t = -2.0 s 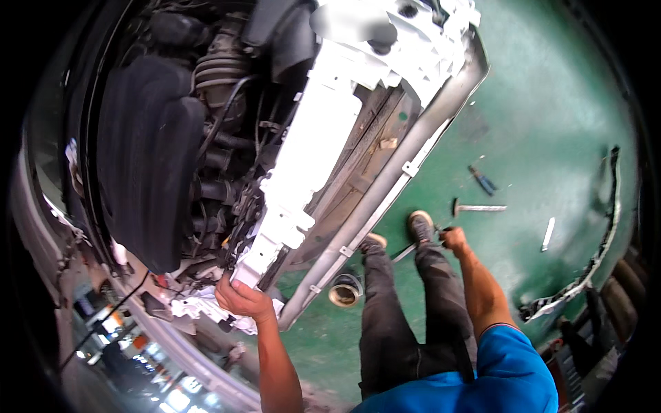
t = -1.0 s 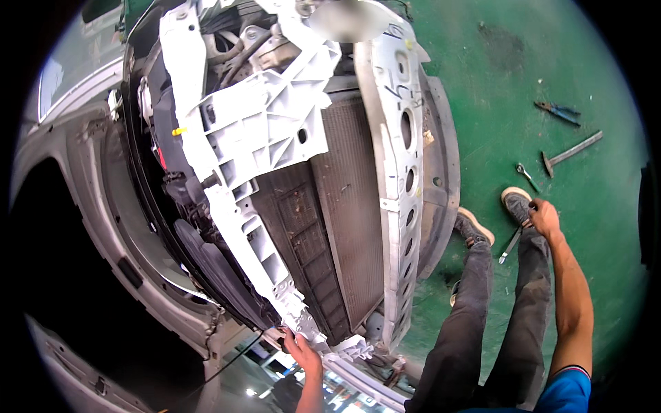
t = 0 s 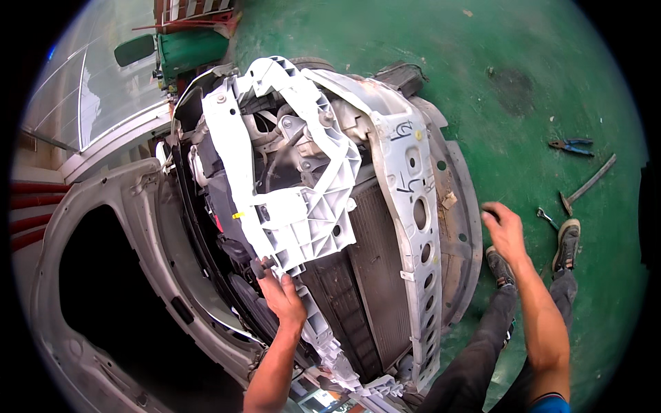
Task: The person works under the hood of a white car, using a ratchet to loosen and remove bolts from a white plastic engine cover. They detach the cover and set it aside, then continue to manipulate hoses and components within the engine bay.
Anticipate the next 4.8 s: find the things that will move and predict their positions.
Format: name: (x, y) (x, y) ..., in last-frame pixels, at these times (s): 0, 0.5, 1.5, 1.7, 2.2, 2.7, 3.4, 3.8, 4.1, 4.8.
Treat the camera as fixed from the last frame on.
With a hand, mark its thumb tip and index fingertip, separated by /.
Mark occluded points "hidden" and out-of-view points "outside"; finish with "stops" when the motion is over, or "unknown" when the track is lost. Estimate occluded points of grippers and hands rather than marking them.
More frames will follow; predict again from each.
left hand: (285, 276)/(262, 260) (298, 275)/(270, 259) (303, 275)/(273, 259) (305, 275)/(276, 260) (307, 282)/(279, 262) (270, 295)/(248, 266) (330, 144)/(330, 144) (325, 144)/(333, 143) (330, 146)/(338, 146) (327, 144)/(343, 145)
right hand: (487, 216)/(487, 208) (342, 117)/(335, 107) (353, 113)/(341, 103) (352, 112)/(340, 103) (352, 112)/(359, 104) (360, 120)/(356, 107) (352, 128)/(358, 115) (357, 129)/(369, 123) (354, 124)/(370, 129) (353, 125)/(365, 127)

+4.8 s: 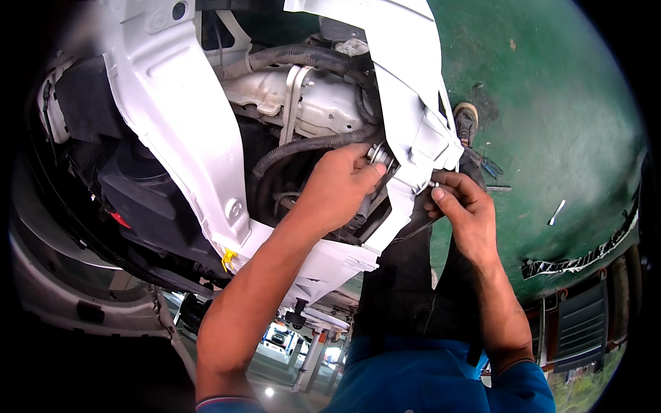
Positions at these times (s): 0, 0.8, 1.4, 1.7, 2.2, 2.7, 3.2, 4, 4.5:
right hand: (436, 190)/(432, 179) (433, 191)/(430, 180) (434, 190)/(429, 191) (432, 198)/(436, 186) (434, 190)/(430, 189) (439, 185)/(429, 192) (430, 195)/(429, 196) stops

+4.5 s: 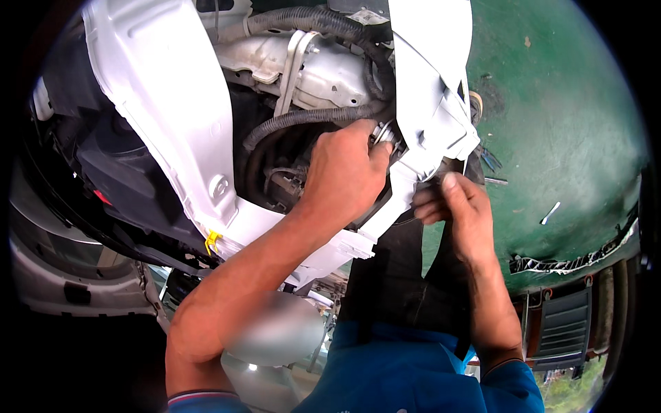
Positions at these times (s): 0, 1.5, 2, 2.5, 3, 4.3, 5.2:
small silver bolt: hidden (438, 183) (437, 181) (436, 180) (436, 178) (449, 176) (437, 174)
left hand: (380, 145)/(374, 134) (380, 146)/(371, 132) (381, 146)/(370, 133) (382, 145)/(371, 133) (390, 154)/(385, 141) (392, 152)/(381, 137) (390, 153)/(385, 147)
right hand: (442, 174)/(429, 185) (445, 170)/(425, 190) (441, 177)/(431, 185) (437, 182)/(436, 177) (431, 187)/(435, 174) (452, 185)/(449, 175) (442, 179)/(436, 179)

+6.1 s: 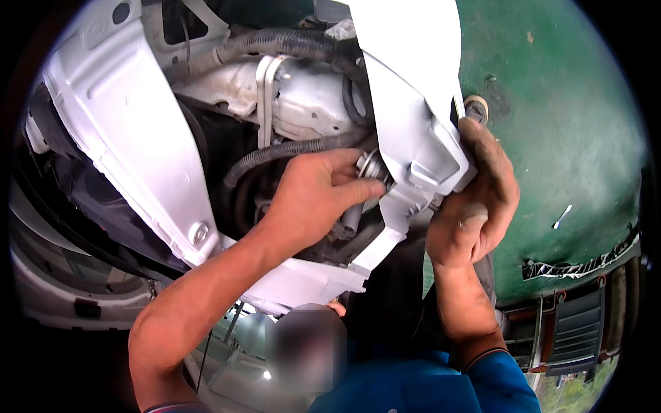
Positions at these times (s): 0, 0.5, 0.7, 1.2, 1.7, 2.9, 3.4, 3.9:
left hand: (376, 193)/(374, 166) (382, 192)/(371, 167) (379, 185)/(370, 162) (333, 166)/(340, 156) (330, 163)/(336, 157) (329, 175)/(347, 165) (326, 159)/(345, 158) (347, 163)/(348, 157)
right hand: (476, 228)/(485, 145) (478, 232)/(481, 146) (461, 204)/(481, 126) (474, 195)/(477, 122) (460, 230)/(474, 137) (458, 269)/(471, 153) (444, 216)/(446, 202) (439, 215)/(435, 213)

